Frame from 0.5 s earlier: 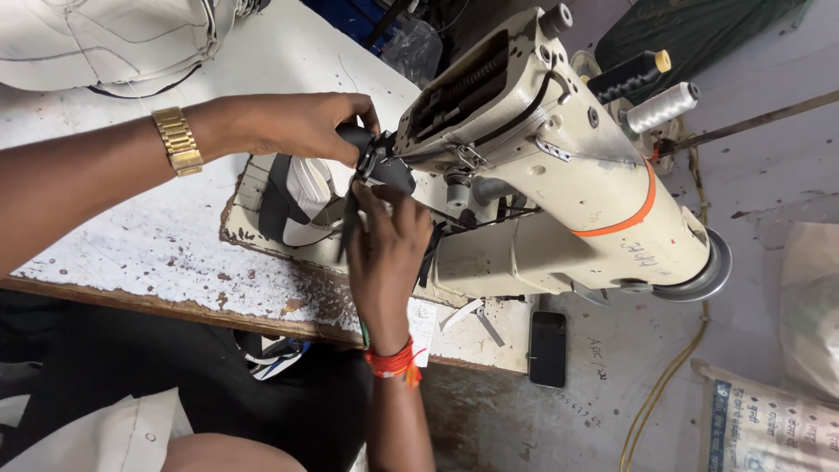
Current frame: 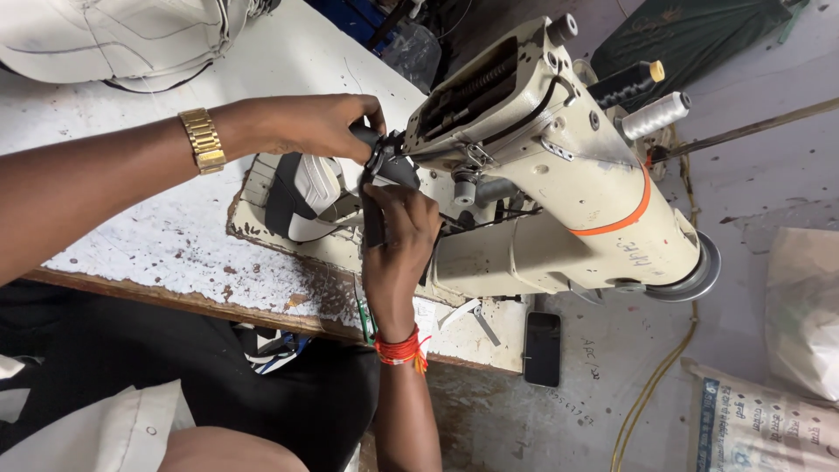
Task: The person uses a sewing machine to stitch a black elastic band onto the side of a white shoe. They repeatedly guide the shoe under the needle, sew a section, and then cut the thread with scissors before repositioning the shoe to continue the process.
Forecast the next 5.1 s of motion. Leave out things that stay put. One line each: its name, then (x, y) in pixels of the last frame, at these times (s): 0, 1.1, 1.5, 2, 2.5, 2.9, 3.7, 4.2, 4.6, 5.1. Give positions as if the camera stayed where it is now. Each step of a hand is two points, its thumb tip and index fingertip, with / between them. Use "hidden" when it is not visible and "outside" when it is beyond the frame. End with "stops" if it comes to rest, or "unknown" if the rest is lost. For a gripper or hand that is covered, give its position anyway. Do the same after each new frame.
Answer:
white and black shoe upper with black elastic band: (328, 190) (329, 171) (329, 170) (338, 169) (334, 171) (336, 175) (337, 196) (339, 183) (340, 161) (344, 135)
left hand: (369, 166)/(374, 144) (369, 135)/(381, 112) (361, 131)/(366, 105) (336, 161)/(303, 132) (337, 164)/(298, 142) (338, 168)/(295, 149) (336, 220)/(341, 181) (340, 220)/(339, 171) (349, 200)/(347, 147) (347, 189)/(356, 118)
right hand: (372, 209)/(370, 184) (342, 215)/(366, 169) (355, 218)/(382, 172) (523, 270)/(568, 254) (698, 290)/(728, 276) (704, 230)/(685, 235) (360, 262)/(393, 219) (371, 228)/(375, 194) (374, 205)/(380, 171) (379, 197)/(387, 158)

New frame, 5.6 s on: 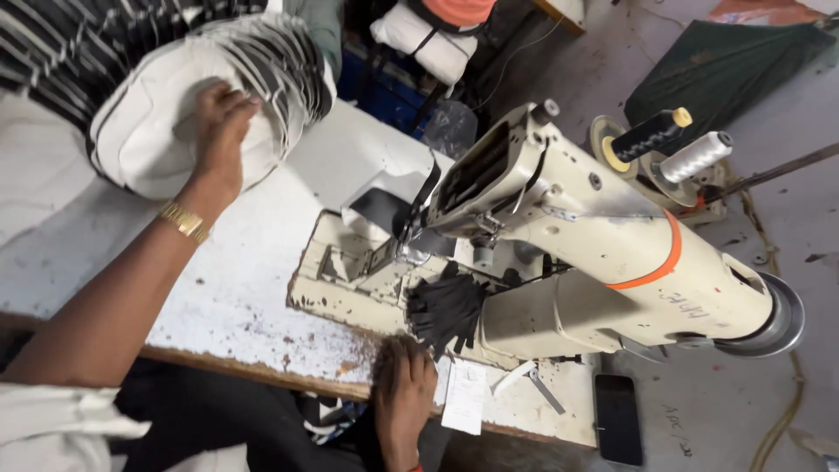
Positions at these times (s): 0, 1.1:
white shoe upper with black trim: (177, 125) (125, 188)
left hand: (255, 108)/(237, 88) (256, 136)/(187, 118)

